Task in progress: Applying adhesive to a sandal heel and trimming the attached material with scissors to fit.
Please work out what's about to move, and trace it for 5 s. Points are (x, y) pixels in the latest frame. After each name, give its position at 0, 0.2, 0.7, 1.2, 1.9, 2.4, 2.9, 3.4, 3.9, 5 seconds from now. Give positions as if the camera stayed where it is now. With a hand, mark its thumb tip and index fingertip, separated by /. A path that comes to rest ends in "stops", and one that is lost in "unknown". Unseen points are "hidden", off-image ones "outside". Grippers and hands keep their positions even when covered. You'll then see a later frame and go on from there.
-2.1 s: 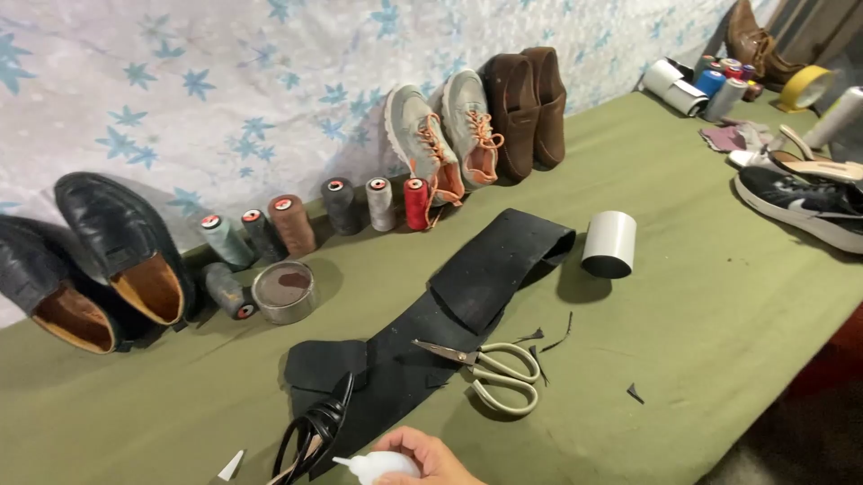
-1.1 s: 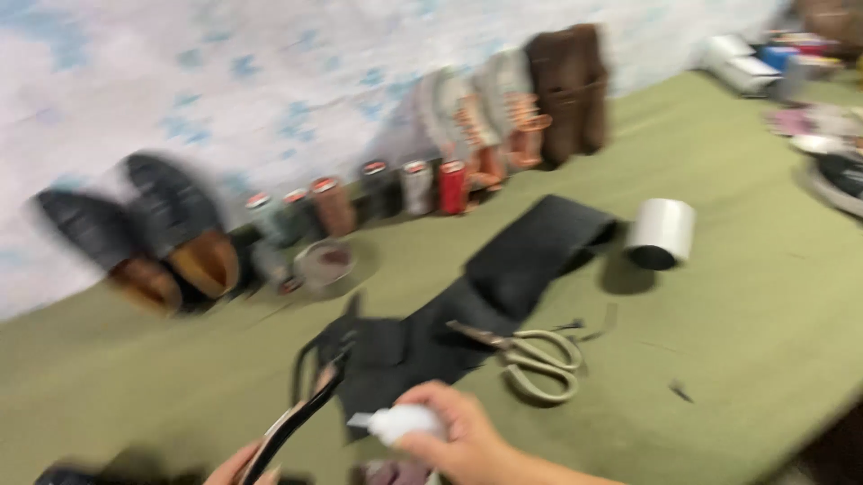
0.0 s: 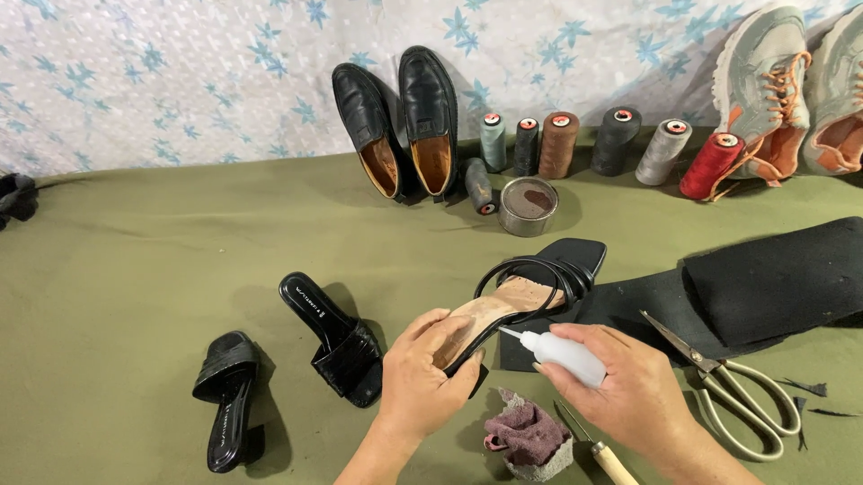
small white glue bottle: (566, 356) (565, 354) (555, 344) (549, 348) (543, 353) (561, 347) (554, 354) (548, 358) (617, 343) (547, 352)
right hand: (547, 364)/(553, 329) (546, 361)/(554, 327) (544, 348)/(541, 318) (544, 354)/(533, 319) (544, 359)/(552, 345) (552, 351)/(549, 320) (549, 355)/(543, 329) (558, 363)/(542, 335) (600, 361)/(598, 319) (546, 359)/(542, 327)

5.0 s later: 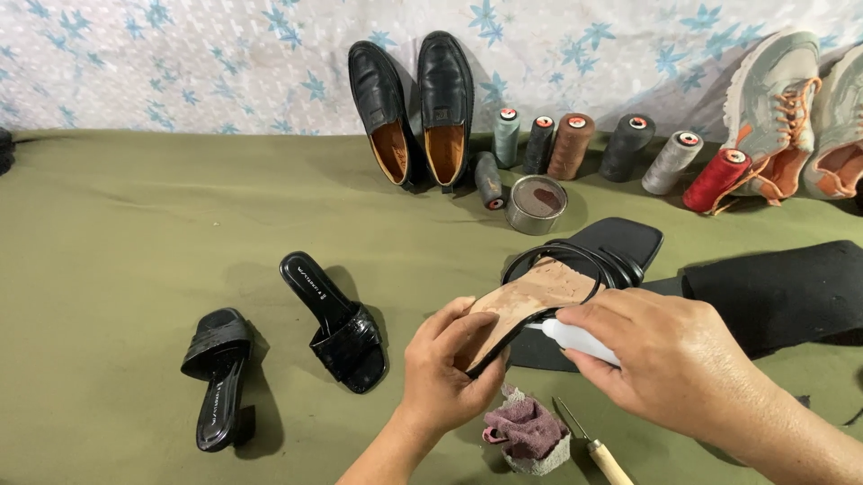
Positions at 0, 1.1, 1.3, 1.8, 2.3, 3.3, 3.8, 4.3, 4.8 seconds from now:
black strappy heeled sandal: (542, 290) (516, 284) (500, 284) (486, 287) (488, 282) (554, 312) (531, 349) (517, 352) (515, 353)
small white glue bottle: (580, 341) (684, 253) (678, 236) (655, 227) (662, 225) (669, 229) stops
left hand: (501, 349)/(490, 316) (481, 336)/(470, 308) (470, 335)/(459, 310) (457, 333)/(448, 310) (457, 330)/(448, 306) (510, 368)/(495, 334) (480, 363)/(475, 371) (468, 363)/(476, 353) (474, 369)/(473, 354)
right hand: (567, 349)/(566, 318) (675, 247)/(690, 230) (665, 233)/(690, 223) (644, 224)/(664, 229) (639, 230)/(682, 206) (538, 329)/(534, 316) (514, 355)/(511, 347) (497, 353)/(505, 348) (495, 369)/(504, 357)

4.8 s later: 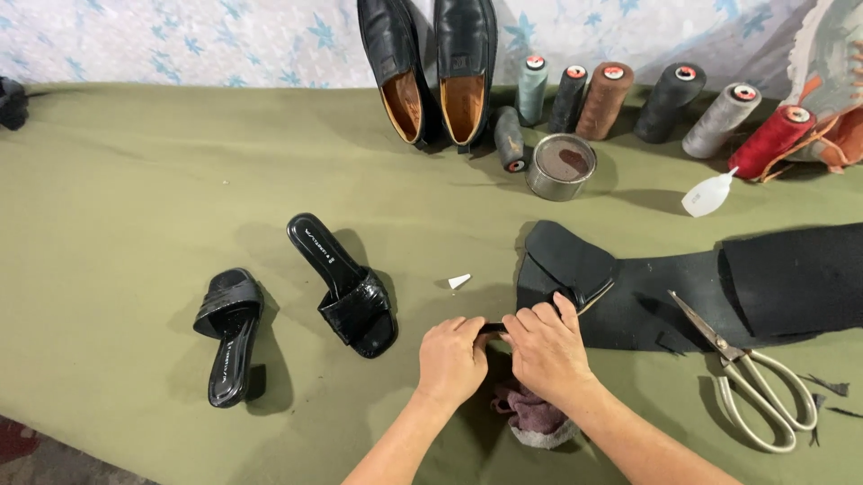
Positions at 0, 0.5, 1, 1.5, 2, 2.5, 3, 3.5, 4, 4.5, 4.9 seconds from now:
small white conical glue cap: (458, 280) (458, 280) (458, 280) (458, 280) (458, 280) (458, 280) (458, 280) (458, 280) (458, 280) (454, 283) (451, 261)
left hand: (482, 337)/(482, 322) (485, 331)/(485, 322) (486, 330)/(484, 325) (475, 332)/(472, 345) (478, 332)/(478, 340) (478, 336)/(487, 328) (485, 338)/(486, 329) (486, 330)/(487, 334) (481, 338)/(476, 343) (490, 336)/(489, 331) (492, 337)/(492, 329)
right hand: (504, 339)/(514, 327) (504, 332)/(514, 325) (506, 327)/(510, 322) (513, 328)/(506, 323) (510, 330)/(506, 326) (511, 334)/(505, 323) (509, 346)/(509, 324) (515, 332)/(519, 325) (515, 335)/(516, 333) (461, 294)/(448, 276) (451, 267)/(450, 261)

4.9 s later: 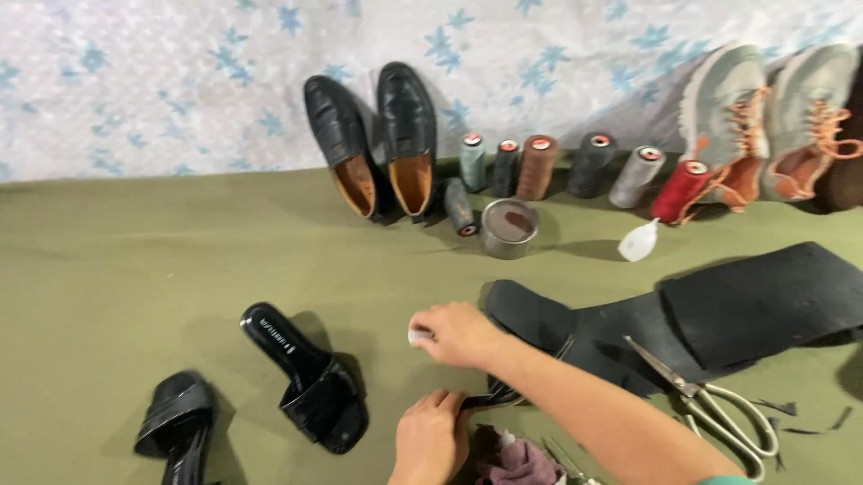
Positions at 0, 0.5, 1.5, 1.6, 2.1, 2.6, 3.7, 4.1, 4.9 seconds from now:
small white conical glue cap: (417, 335) (668, 211) (653, 219) (653, 218) (651, 221) hidden (656, 225) stops
right hand: (417, 342)/(416, 335) (661, 210)/(670, 213) (652, 220)/(648, 219) (652, 221)/(649, 220) (645, 228)/(648, 218) (601, 249)/(618, 211) (493, 398)/(501, 406) (485, 402)/(496, 390) (498, 405)/(545, 331)

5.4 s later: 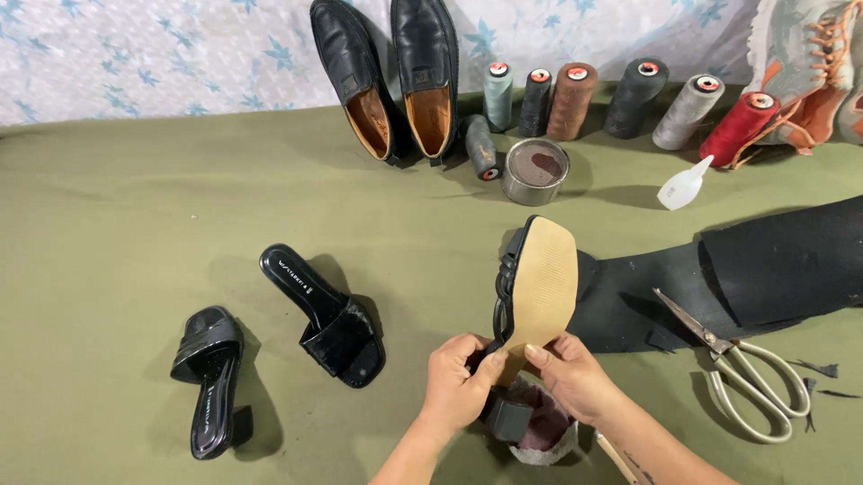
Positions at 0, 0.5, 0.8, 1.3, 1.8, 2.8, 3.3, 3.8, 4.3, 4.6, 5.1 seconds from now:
black strappy heeled sandal: (529, 317) (547, 321) (557, 315) (545, 315) (556, 332) (493, 334) (493, 330) (506, 320) (522, 311) stops
left hand: (502, 351)/(490, 365) (514, 362)/(499, 368) (516, 371)/(515, 359) (516, 366)/(506, 365) (517, 374)/(516, 371) (484, 349)/(498, 366) (489, 357)/(511, 347) (523, 352)/(498, 321) (534, 320)/(528, 314) (537, 319)/(532, 309) (537, 319)/(528, 323)
right hand: (527, 347)/(510, 335) (528, 358)/(527, 343) (538, 358)/(538, 331) (532, 350)/(537, 329) (562, 350)/(534, 308) (499, 405)/(536, 404) (501, 390)/(542, 392) (551, 325)/(561, 323) (563, 323)/(560, 305) (559, 327)/(555, 309) (556, 319)/(556, 306)

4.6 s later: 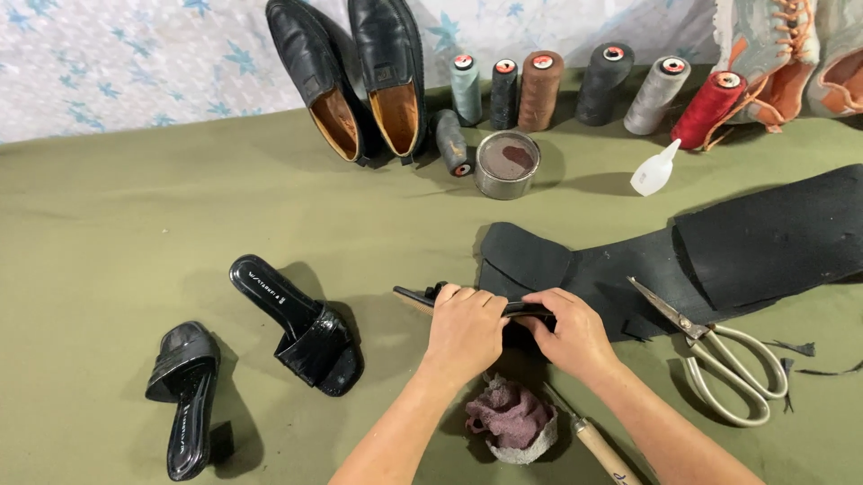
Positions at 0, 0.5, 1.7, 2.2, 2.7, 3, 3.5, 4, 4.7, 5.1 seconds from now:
black strappy heeled sandal: (488, 307) (488, 309) (474, 316) (484, 319) (484, 319) (484, 319) (487, 303) (469, 314) (492, 301) (490, 302)
small white glue bottle: (653, 172) (653, 172) (549, 323) (520, 359) (573, 347) (581, 352) (595, 352) (565, 341) (567, 315) (552, 317)
small white conical glue cap: (672, 148) (672, 148) (557, 279) (499, 332) (402, 282) (375, 305) (359, 350) stops
left hand: (505, 316)/(501, 306) (505, 316)/(495, 321) (498, 315)/(498, 284) (505, 339)/(512, 331) (413, 280)/(411, 273) (382, 307)/(381, 297) (480, 312)/(477, 318) (471, 308)/(468, 315) (500, 298)/(494, 309) (500, 305)/(494, 311)
right hand: (529, 322)/(524, 304) (525, 315)/(525, 302) (539, 330)/(527, 315) (502, 376)/(498, 345) (558, 357)/(562, 322) (567, 365)/(572, 346) (577, 360)/(583, 342) (546, 351)/(561, 326) (564, 324)/(568, 298) (559, 331)/(567, 304)

